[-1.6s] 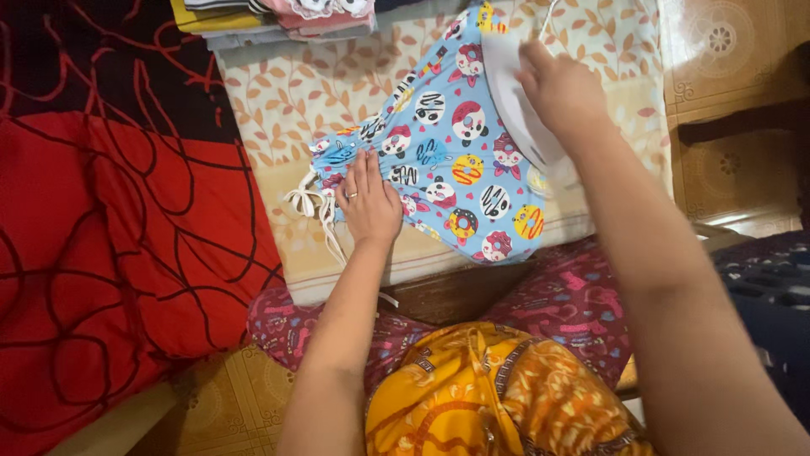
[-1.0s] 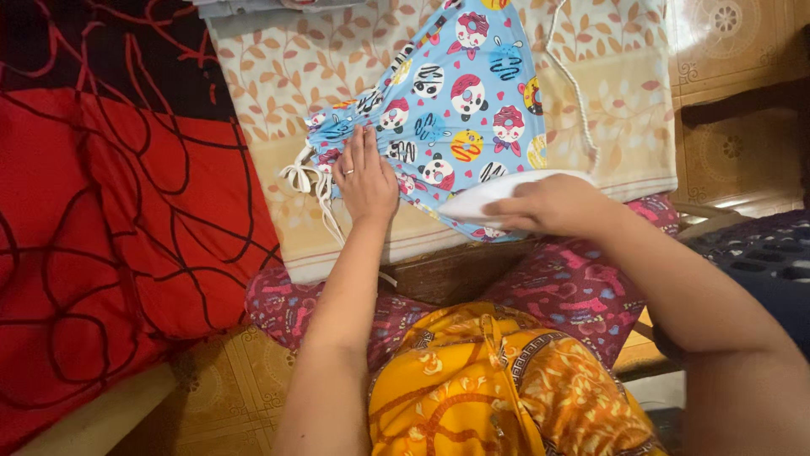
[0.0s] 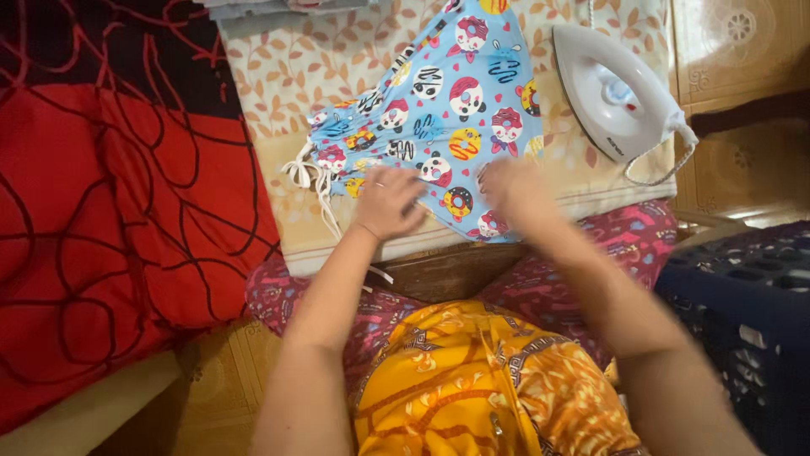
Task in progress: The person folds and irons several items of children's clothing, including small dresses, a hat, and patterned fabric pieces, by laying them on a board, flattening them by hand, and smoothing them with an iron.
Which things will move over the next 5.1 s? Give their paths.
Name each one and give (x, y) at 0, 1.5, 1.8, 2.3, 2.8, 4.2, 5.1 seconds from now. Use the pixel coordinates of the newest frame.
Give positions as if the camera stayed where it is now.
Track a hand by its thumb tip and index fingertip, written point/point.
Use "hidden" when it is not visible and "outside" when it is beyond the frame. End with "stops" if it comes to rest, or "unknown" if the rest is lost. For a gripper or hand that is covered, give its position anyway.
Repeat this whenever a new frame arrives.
blue panda-print dress: (445, 130) (430, 113) (424, 109) (438, 127) (436, 136) (423, 145) (424, 146)
left hand: (418, 198)/(416, 181) (351, 142)/(329, 110) (347, 138)/(326, 105) (353, 145)/(338, 133) (349, 150)/(346, 140) (354, 159)/(332, 158) (418, 196)/(391, 154)
right hand: (490, 192)/(489, 186) (456, 78)/(449, 56) (453, 41)/(434, 9) (497, 70)/(500, 62) (503, 162)/(498, 151) (470, 170)/(471, 145) (502, 135)/(512, 109)

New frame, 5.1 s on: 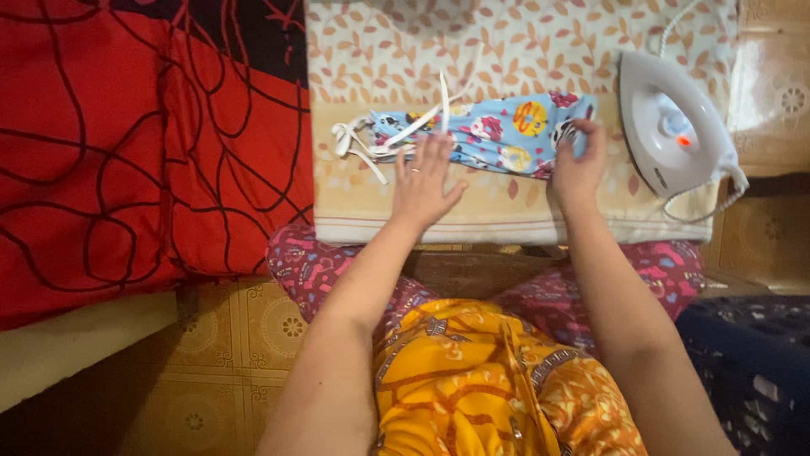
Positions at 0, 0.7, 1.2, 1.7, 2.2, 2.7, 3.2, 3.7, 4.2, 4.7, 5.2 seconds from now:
blue panda-print dress: (483, 134) (405, 125) (489, 81) (495, 110) (495, 60) outside outside outside stops
left hand: (463, 184)/(447, 136) (458, 179)/(448, 178) (459, 184)/(460, 166) (452, 182)/(452, 167) (454, 183)/(446, 158) (454, 183)/(447, 153) (455, 181)/(446, 152) (458, 186)/(453, 156) (501, 204)/(507, 185) outside outside
right hand: (559, 141)/(576, 117) (447, 114)/(462, 86) (516, 90)/(539, 67) (494, 174)/(500, 152) (494, 92)/(523, 25) unknown

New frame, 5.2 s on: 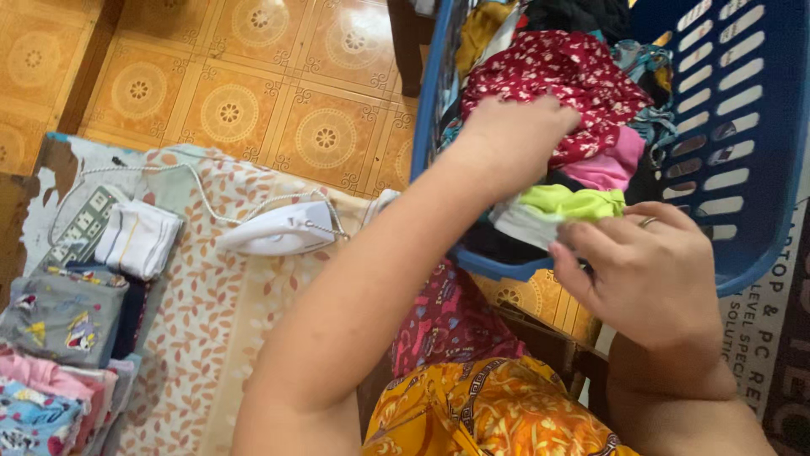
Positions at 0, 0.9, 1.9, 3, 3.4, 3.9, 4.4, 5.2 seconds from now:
red floral dress: (557, 91) (373, 197) (241, 396) (330, 377) (334, 381) (291, 384) (279, 373) (291, 359)
lime green and white garment: (557, 213) (516, 212) hidden hidden hidden hidden hidden hidden
left hand: (537, 152)/(560, 123) (202, 218)/(238, 198) outside (322, 417)/(314, 421) (320, 431)/(314, 415) outside (235, 434)/(200, 430) outside
right hand: (548, 241)/(566, 226) (461, 297)/(468, 259) (274, 299)/(247, 305) (337, 353)/(311, 329) (333, 343)/(323, 328) (302, 339)/(305, 316) (228, 321)/(212, 320) (350, 292)/(341, 291)

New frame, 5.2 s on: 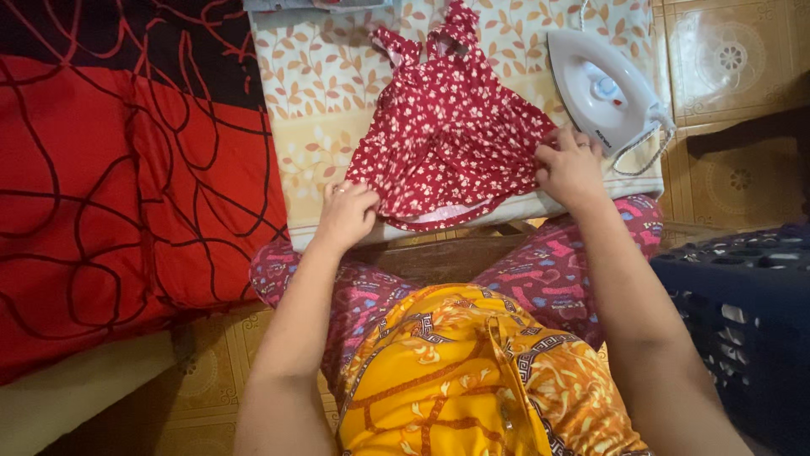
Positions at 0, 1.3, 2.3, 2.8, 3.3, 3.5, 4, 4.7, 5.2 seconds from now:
white electric iron: (604, 90) (596, 90) (447, 175) (452, 190) (504, 129) (491, 91) (550, 144) (604, 72) (604, 72)
red floral dress: (449, 133) (456, 136) (456, 131) (456, 131) (456, 131) (456, 131) (456, 131) (456, 131) (418, 148)
left hand: (372, 213)/(374, 208) (463, 236)/(467, 224) (381, 193)/(366, 168) (371, 191)/(356, 169) (456, 179)/(438, 143) (452, 179)/(432, 144) (448, 177)/(429, 143) (448, 179)/(431, 148) (424, 176)/(417, 166)
right hand: (543, 172)/(541, 161) (612, 74)/(623, 39) (459, 185)/(451, 160) (448, 213)/(435, 190) (505, 132)/(508, 105) (487, 87)/(498, 63) (555, 154)/(559, 125) (514, 132)/(529, 93) (445, 220)/(426, 200)

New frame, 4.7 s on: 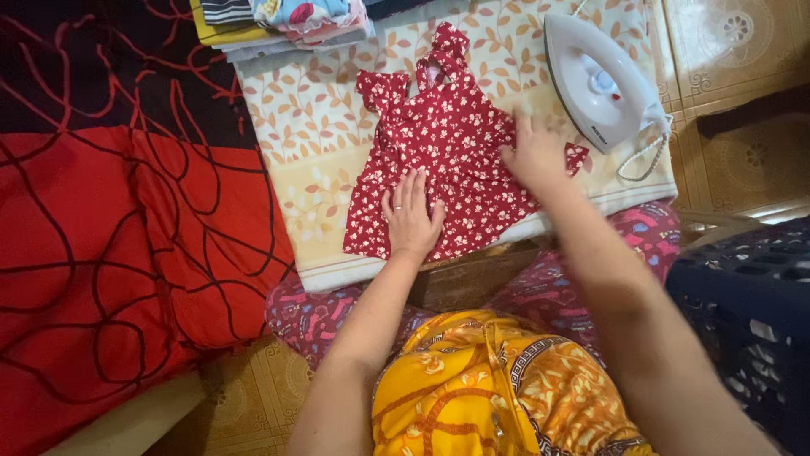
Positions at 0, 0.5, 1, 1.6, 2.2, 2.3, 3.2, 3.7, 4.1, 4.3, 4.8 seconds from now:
white electric iron: (599, 81) (599, 81) (599, 81) (599, 81) (599, 81) (599, 81) (464, 199) (428, 190) (424, 223) (441, 230) (476, 156)
red floral dress: (449, 152) (405, 175) (440, 215) (392, 52) (438, 166) (438, 166) (427, 165) (428, 154) (440, 160) stops
left hand: (438, 201)/(419, 171) (414, 201)/(407, 189) (425, 202)/(437, 182) (264, 45)/(269, 28) (360, 215)/(352, 188) (358, 219)/(348, 194) (360, 182)/(344, 164) (349, 183)/(336, 169) (348, 181)/(343, 169) (342, 180)/(342, 169) (419, 186)/(412, 167)
right hand: (500, 149)/(511, 108) (438, 245)/(417, 228) (445, 244)/(451, 199) (554, 30)/(543, 4) (524, 207)/(514, 193) (527, 209)/(519, 195) (480, 199)/(472, 170) (435, 194)/(430, 173) (434, 245)/(414, 235) (445, 252)/(429, 238) (476, 158)/(481, 127)

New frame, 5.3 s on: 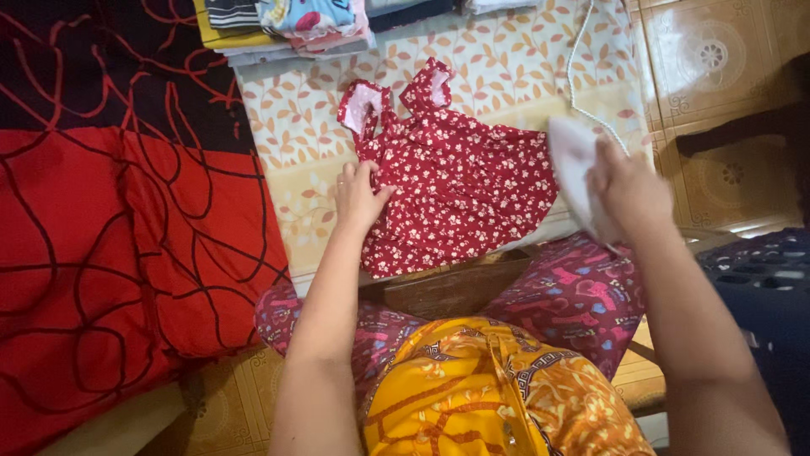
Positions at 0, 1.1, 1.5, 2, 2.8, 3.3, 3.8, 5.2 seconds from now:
white electric iron: (585, 175) (593, 94) stops
red floral dress: (453, 184) (470, 182) (461, 224) (476, 69) (431, 155) (418, 149) (423, 167) (425, 192)
left hand: (393, 190)/(372, 165) (402, 209)/(407, 188) (407, 212)/(408, 176) (331, 121)/(336, 101) (353, 233)/(348, 202) (375, 177)/(354, 152) (379, 186)/(371, 169) (394, 227)/(386, 189)
right hand: (585, 172)/(594, 151) (420, 230)/(439, 230) (516, 225)/(529, 190) (623, 93)/(611, 88) (488, 146)/(498, 127) (440, 176)/(430, 162) (415, 93)/(408, 87) (445, 188)/(442, 162)

